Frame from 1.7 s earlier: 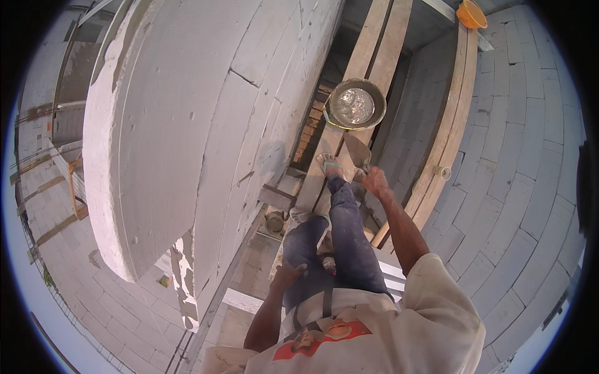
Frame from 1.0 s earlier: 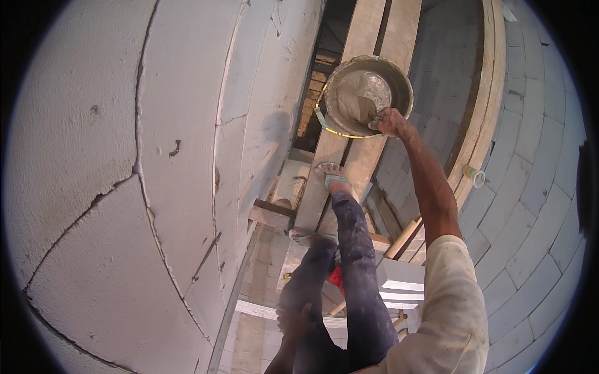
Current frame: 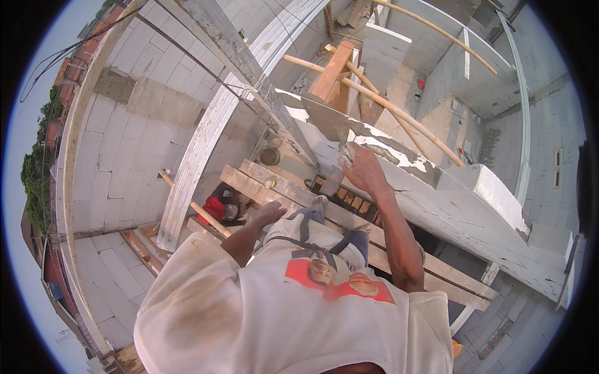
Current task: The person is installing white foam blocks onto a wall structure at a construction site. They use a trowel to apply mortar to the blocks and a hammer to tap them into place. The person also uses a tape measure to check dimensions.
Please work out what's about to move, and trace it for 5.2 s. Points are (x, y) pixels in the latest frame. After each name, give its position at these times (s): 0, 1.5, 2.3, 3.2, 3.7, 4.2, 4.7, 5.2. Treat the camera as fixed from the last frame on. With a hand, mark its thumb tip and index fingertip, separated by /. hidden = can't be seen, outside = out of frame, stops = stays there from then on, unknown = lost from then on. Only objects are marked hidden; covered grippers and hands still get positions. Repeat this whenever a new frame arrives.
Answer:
metal mortar trowel: (332, 126) (356, 182) (400, 270) (410, 260) (404, 212) (436, 199) (441, 226) (396, 264)
left hand: (284, 211)/(280, 207) (275, 195)/(270, 194) (306, 225)/(301, 190) (315, 224)/(310, 199) (308, 200)/(305, 194) (291, 195)/(285, 191) (299, 189)/(293, 190) (286, 201)/(282, 201)
right hand: (342, 158)/(349, 152) (355, 219)/(368, 204) (392, 274)/(389, 274) (396, 266)/(393, 273) (385, 238)/(382, 242) (439, 213)/(429, 216) (443, 254)/(429, 252) (387, 259)/(386, 261)

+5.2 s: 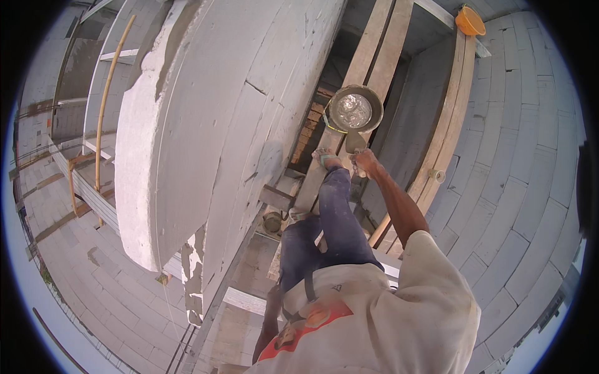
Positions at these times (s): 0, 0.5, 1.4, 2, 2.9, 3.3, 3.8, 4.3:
metal mortar trowel: (356, 145) (350, 123) stops
white foam block: (388, 265) (388, 265) (388, 265) (388, 265) (385, 259) (375, 264) (341, 266) (341, 286)
left hand: (282, 286)/(284, 285) (300, 265)/(303, 264) (353, 235)/(359, 227) (369, 243)/(384, 230) (373, 251)/(384, 242) (374, 263)/(380, 252) (366, 285)/(376, 268) (383, 344)/(358, 337)
right hand: (349, 156)/(352, 158) (351, 140)/(351, 137) (295, 166)/(289, 164) (329, 161)/(298, 159) (320, 169)/(293, 172) (322, 168)/(295, 168) (309, 224)/(297, 246) (332, 249)/(318, 265)

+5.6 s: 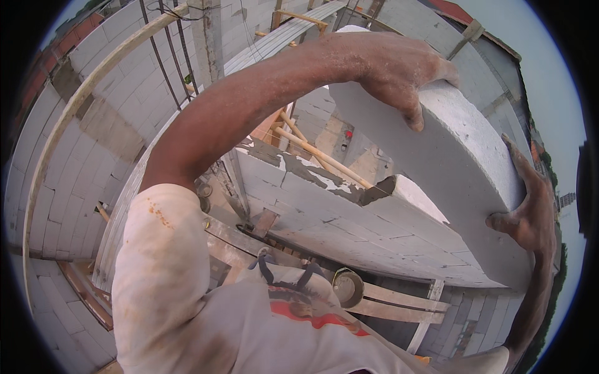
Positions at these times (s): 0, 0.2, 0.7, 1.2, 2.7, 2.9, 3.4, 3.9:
white foam block: (445, 154) (423, 113) (331, 96) (304, 139) (296, 147) (317, 154) (319, 162) (327, 161)
left hand: (405, 121)/(437, 87) (375, 65)/(401, 38) (284, 52)/(300, 31) (253, 87)/(276, 75) (233, 127)/(261, 100) (231, 128)/(266, 101) (289, 139)/(280, 110) (324, 145)/(315, 126)
right hand: (494, 229)/(503, 141) (478, 149)/(470, 81) (362, 93)/(357, 54) (329, 142)/(330, 98) (307, 160)/(309, 120) (303, 160)/(311, 118) (518, 246)/(531, 240) (511, 248)/(517, 241)

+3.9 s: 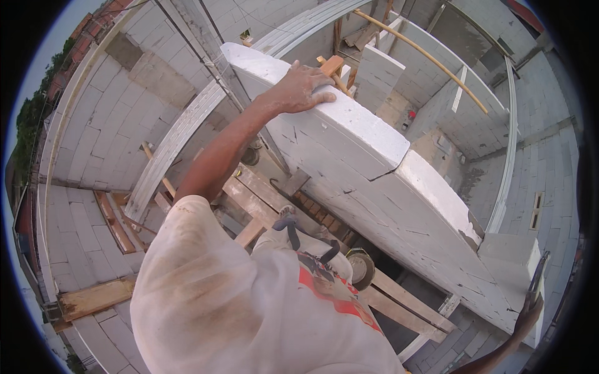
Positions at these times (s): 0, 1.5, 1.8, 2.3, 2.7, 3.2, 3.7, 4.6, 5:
white foam block: (323, 117) (321, 113) (298, 98) (297, 95) (295, 93) (288, 91) (306, 101) (317, 112) (320, 115)
claw hammer with wooden handle: (535, 285) (426, 161) (402, 138) (417, 59) (381, 52) (329, 83) (390, 96) (405, 154) (460, 134)
left hand: (334, 101)/(331, 82) (318, 124)/(342, 90) (324, 122)/(346, 91) (276, 93)/(287, 59) (278, 89)/(287, 59) (277, 88)/(286, 57) (278, 94)/(287, 59) (281, 103)/(297, 62) (322, 125)/(345, 93)
right hand: (531, 298)/(540, 292) (424, 182)/(438, 160) (399, 164)/(403, 138) (376, 85)/(387, 84) (351, 85)/(368, 64) (330, 103)/(327, 75) (371, 126)/(378, 94) (406, 182)/(417, 149) (418, 163)/(441, 132)

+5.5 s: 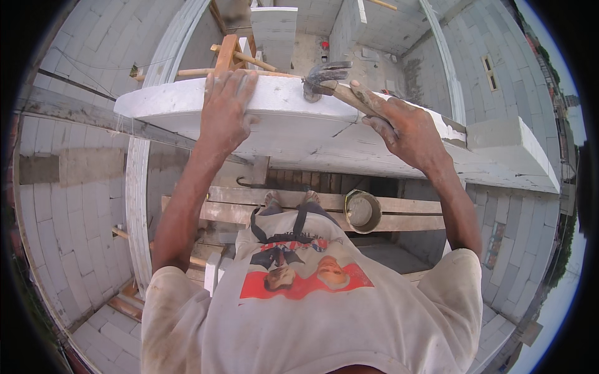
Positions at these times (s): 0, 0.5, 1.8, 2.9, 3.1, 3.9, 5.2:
claw hammer with wooden handle: (347, 94) (375, 86) (547, 161) (541, 153) (540, 153) hidden hidden
left hand: (252, 115)/(257, 70) (258, 114)/(260, 70) (241, 123)/(241, 76) (241, 170)/(226, 141) (251, 198)/(234, 169) (253, 230)/(238, 201) (257, 222)/(246, 193)
right hand: (375, 126)/(370, 94) (382, 119)/(382, 86) (505, 166)/(520, 156) (545, 159)/(543, 153) (542, 155)/(541, 151) (318, 237)/(317, 237) (347, 220)/(347, 223)

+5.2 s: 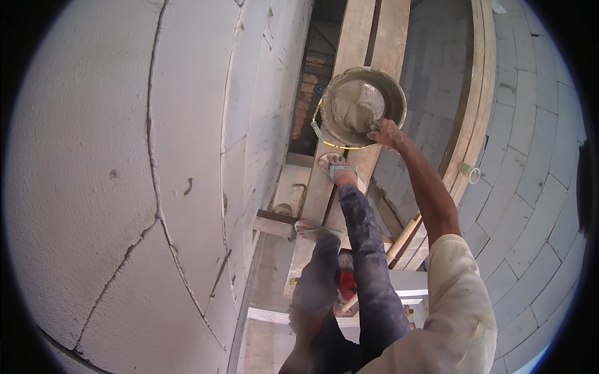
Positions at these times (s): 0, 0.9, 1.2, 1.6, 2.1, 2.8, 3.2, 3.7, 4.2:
metal mortar trowel: (367, 122) hidden hidden hidden outside (373, 144) (360, 110) (371, 180) hidden
left hand: (327, 308)/(290, 307) (288, 311)/(283, 305) (296, 297)/(289, 291) (292, 301)/(288, 298) (298, 309)/(298, 311) (335, 316)/(297, 309) (340, 321)/(303, 316) (322, 313)/(303, 304) (294, 312)/(292, 305)

